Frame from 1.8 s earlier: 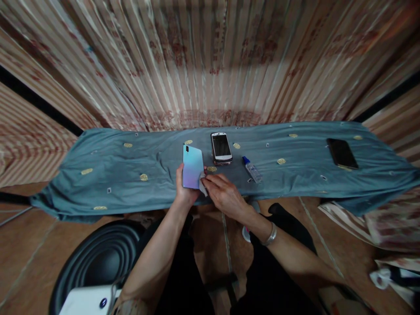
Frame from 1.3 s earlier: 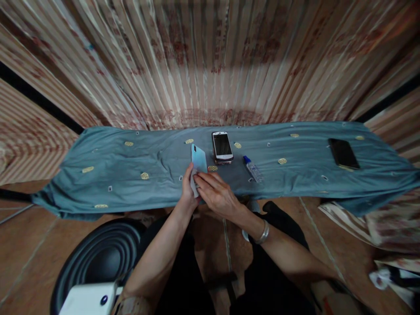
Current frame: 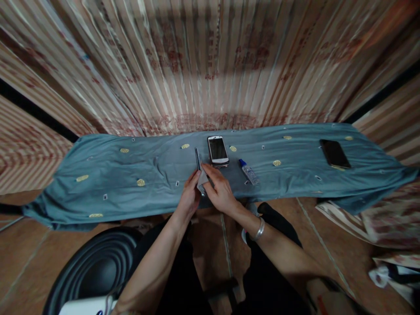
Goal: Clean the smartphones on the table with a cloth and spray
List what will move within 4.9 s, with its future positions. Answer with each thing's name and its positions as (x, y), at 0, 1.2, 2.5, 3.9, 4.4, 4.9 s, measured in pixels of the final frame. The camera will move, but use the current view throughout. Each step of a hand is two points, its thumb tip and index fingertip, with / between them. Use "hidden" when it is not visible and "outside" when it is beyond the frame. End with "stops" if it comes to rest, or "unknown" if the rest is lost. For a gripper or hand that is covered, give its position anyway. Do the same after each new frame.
blue-purple gradient smartphone: (198, 164) (193, 168) (211, 181) (213, 182) (208, 180) (199, 174)
small grey cleaning cloth: (202, 179) (196, 188) (214, 160) (214, 161) (213, 161) (200, 170)
left hand: (202, 171)/(203, 171) (194, 169)/(198, 175) (206, 175)/(212, 176) (208, 175)/(215, 173) (202, 173)/(209, 171) (195, 169)/(201, 169)
right hand: (205, 181)/(198, 165) (203, 195)/(189, 185) (218, 170)/(210, 156) (218, 172)/(210, 157) (217, 172)/(209, 158) (205, 181)/(194, 169)

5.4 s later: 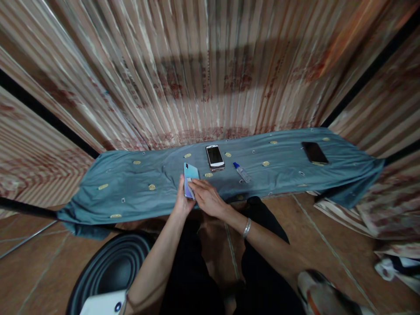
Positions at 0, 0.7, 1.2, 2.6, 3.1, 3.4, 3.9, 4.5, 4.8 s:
blue-purple gradient smartphone: (191, 179) (196, 197) (200, 197) (207, 185) (207, 188) (208, 189) (205, 189) (196, 184) (195, 185)
small grey cleaning cloth: (190, 183) (199, 180) (201, 179) hidden hidden hidden hidden (207, 206) (210, 205)
left hand: (184, 175)/(192, 179) (190, 191)/(197, 189) (195, 190)/(202, 187) (203, 180)/(203, 177) (204, 181)/(207, 180) (204, 182)/(206, 183) (202, 182)/(205, 179) (198, 181)/(190, 176) (198, 180)/(187, 174)
right hand: (195, 191)/(185, 184) (203, 189)/(196, 179) (205, 188)/(198, 178) (208, 181)/(206, 172) (207, 185)/(203, 178) (207, 187)/(204, 180) (206, 190)/(201, 186) (205, 196)/(201, 199) (208, 196)/(202, 198)

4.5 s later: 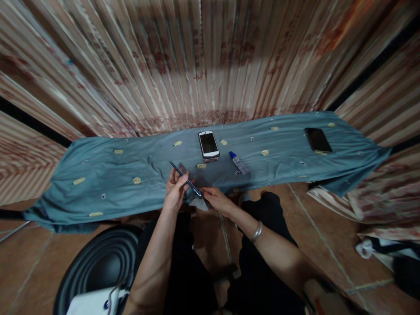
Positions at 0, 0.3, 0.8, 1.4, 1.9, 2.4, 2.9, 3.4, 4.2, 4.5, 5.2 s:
blue-purple gradient smartphone: (186, 179) (185, 180) (189, 178) (187, 180) (200, 188) (196, 186) (192, 181) (193, 180) (196, 187) (199, 191) (197, 182)
small grey cleaning cloth: (198, 202) (203, 201) (199, 193) (192, 186) (198, 174) (195, 179) (203, 181) (211, 183) (202, 171) (201, 169) (192, 177)
left hand: (188, 175)/(179, 170) (188, 175)/(175, 167) (197, 177)/(177, 168) (187, 175)/(188, 173) (200, 182)/(200, 174) (196, 180)/(191, 170) (191, 176)/(176, 170) (180, 175)/(192, 171) (187, 177)/(193, 174) (191, 178)/(200, 174) (181, 176)/(197, 172)
right hand: (197, 192)/(191, 195) (200, 192)/(193, 194) (199, 190)/(192, 189) (196, 191)/(186, 181) (200, 182)/(193, 171) (197, 187)/(190, 178) (198, 190)/(195, 182) (201, 183)/(201, 181) (201, 183)/(197, 172) (201, 180)/(198, 169) (196, 193)/(186, 184)

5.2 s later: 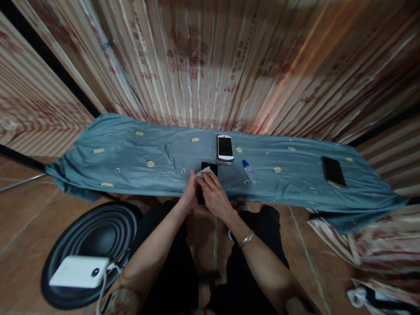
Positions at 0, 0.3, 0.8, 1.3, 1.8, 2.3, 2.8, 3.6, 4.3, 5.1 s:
blue-purple gradient smartphone: (207, 179) (203, 175) (200, 175) (196, 174) (199, 177) (206, 184) (209, 190) (206, 183) (204, 176) (196, 174)
small grey cleaning cloth: (204, 173) (199, 181) (196, 187) (207, 181) (209, 181) (216, 171) (217, 171) (211, 171) (201, 182) (204, 186)
left hand: (193, 170)/(209, 170) (185, 167)/(202, 170) (180, 167)/(201, 166) (178, 164)/(197, 163) (185, 166)/(203, 165) (194, 170)/(209, 172) (203, 175)/(209, 173) unknown
right hand: (205, 189)/(197, 178) (201, 197)/(191, 188) (199, 198)/(191, 192) (211, 189)/(204, 182) (212, 187)/(207, 179) (217, 180)/(213, 170) (220, 180)/(214, 168) (212, 184)/(203, 175) (201, 195)/(192, 191) (204, 196)/(194, 190)

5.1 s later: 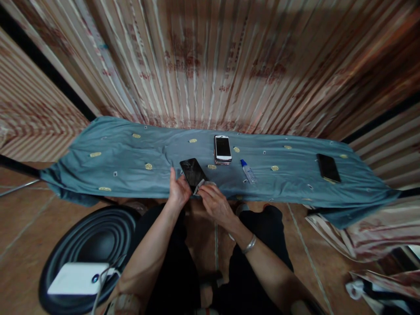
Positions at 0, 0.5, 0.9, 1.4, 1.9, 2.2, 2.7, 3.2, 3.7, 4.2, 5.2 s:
blue-purple gradient smartphone: (195, 175) (199, 178) (204, 186) (207, 188) (208, 180) (206, 176) (214, 172) (226, 161) (225, 152) (223, 150) (223, 148)
small grey cleaning cloth: (203, 186) (203, 182) (204, 174) (207, 168) (215, 173) (214, 178) (223, 195) (231, 185) (228, 174) (230, 167) (229, 165)
left hand: (173, 168)/(194, 166) (180, 167)/(202, 167) (192, 170)/(205, 170) (197, 171)/(209, 171) (192, 166)/(210, 166) (191, 163)/(208, 164) (196, 159)/(213, 162) (209, 156)/(219, 159) (222, 166)/(215, 159) (220, 166)/(216, 155) (220, 163)/(215, 152)
right hand: (204, 197)/(193, 192) (209, 195)/(197, 187) (209, 191)/(197, 180) (215, 180)/(205, 167) (217, 179)/(214, 167) (217, 186)/(213, 174) (222, 188)/(220, 184) (231, 179)/(230, 177) (228, 168)/(228, 168) (229, 161)/(228, 163) (229, 158)/(230, 168)

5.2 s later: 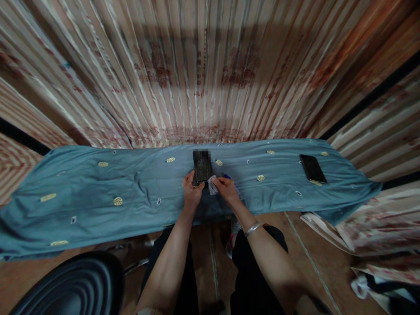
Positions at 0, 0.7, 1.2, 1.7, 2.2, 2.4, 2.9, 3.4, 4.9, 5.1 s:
small grey cleaning cloth: (213, 185) (211, 186) (212, 186) (213, 188) (212, 191) (200, 196) (188, 195) (192, 196) stops
black smartphone with gold back: (313, 169) (313, 169) (313, 169) (313, 169) (313, 169) (313, 169) (313, 169) (313, 169) hidden (300, 181)
left hand: (202, 183)/(196, 171) (203, 181)/(196, 170) (203, 180)/(195, 169) (203, 180)/(194, 169) (198, 184)/(191, 174) (193, 189)/(187, 180) (185, 197)/(179, 187) (186, 200)/(182, 189) stops
right hand: (211, 177)/(214, 188) (211, 178)/(216, 190) (212, 178)/(216, 189) (214, 182)/(216, 190) (214, 186)/(213, 193) (203, 193)/(199, 198) (193, 196)/(188, 188) (246, 178)/(246, 171) unknown

